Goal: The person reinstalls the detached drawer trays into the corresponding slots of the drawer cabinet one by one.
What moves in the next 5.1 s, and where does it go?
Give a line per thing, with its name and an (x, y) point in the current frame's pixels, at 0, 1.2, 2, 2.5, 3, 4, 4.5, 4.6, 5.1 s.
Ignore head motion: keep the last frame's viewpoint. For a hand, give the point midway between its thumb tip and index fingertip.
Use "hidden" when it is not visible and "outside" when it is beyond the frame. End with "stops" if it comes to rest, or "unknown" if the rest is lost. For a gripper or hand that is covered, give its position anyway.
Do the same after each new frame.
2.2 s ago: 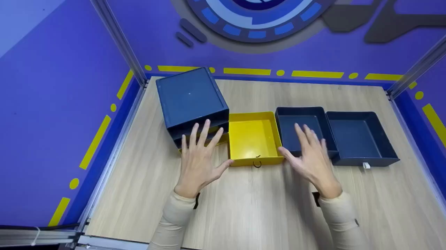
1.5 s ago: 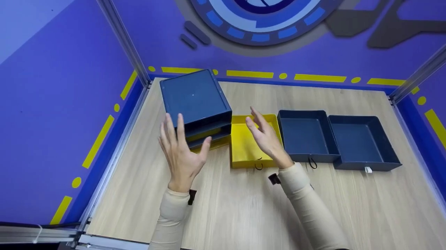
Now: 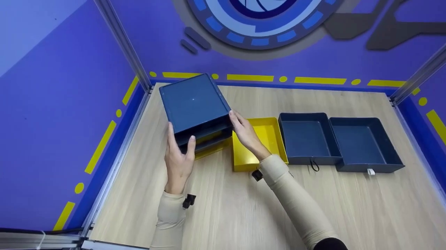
left hand: (185, 133) (198, 145) (193, 136) stops
right hand: (234, 114) (232, 108) (234, 110) (250, 112) (264, 114) (298, 118) (314, 134) (317, 136) (335, 142)

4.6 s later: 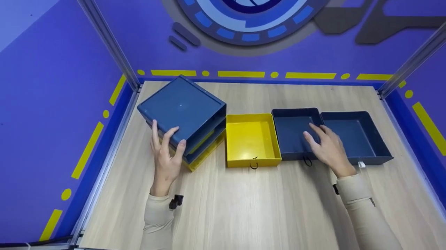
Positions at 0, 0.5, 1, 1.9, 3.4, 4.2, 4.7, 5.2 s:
dark blue drawer with white pull tab: (356, 138) (356, 138) (356, 138) (355, 137) (361, 134) (354, 132) (333, 133) (323, 135)
right hand: (309, 132) (327, 137) (344, 153) (356, 161) (366, 162) (361, 164) (345, 166) (337, 168)

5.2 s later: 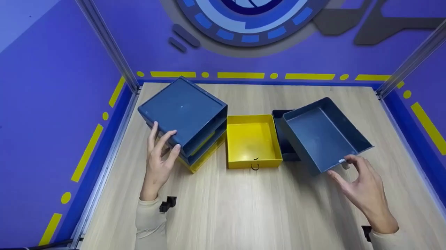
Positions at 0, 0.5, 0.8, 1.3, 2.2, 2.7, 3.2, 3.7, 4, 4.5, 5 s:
dark blue drawer with white pull tab: (325, 135) (301, 140) (297, 141) (278, 148) (253, 151) (239, 153) (230, 150) (226, 148) stops
right hand: (338, 168) (321, 171) (317, 172) (302, 177) (282, 181) (267, 182) (257, 180) (249, 176) (244, 174) (248, 176) (246, 177)

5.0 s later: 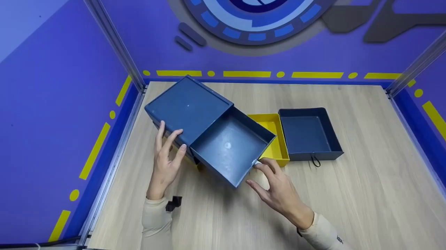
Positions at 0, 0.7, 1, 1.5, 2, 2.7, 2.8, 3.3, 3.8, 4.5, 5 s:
dark blue drawer with white pull tab: (231, 146) (230, 145) (229, 144) (227, 142) (226, 142) (226, 141) (226, 141) (225, 140) (223, 139) (222, 137) (219, 135)
right hand: (253, 177) (251, 174) (249, 171) (243, 166) (243, 166) (241, 165) (241, 165) (237, 162) (235, 160) (229, 155) (224, 151)

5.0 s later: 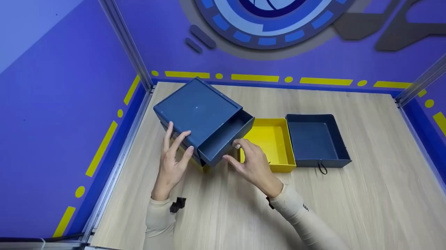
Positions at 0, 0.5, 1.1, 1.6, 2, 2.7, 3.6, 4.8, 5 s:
right hand: (231, 154) (227, 151) (223, 147) (220, 145) (219, 144) (220, 145) (244, 140) (293, 146) (299, 148)

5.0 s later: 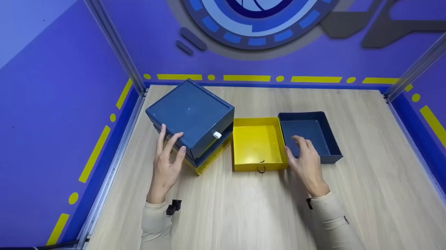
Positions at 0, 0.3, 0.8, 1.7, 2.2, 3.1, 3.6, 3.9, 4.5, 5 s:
dark blue drawer with black loop: (310, 135) (310, 135) (310, 135) (309, 138) (311, 138) (315, 134) (316, 131) (316, 130) (304, 134) (287, 138)
right hand: (291, 146) (305, 148) (314, 156) (310, 160) (313, 160) (319, 156) (320, 154) (321, 155) (312, 159) (299, 166)

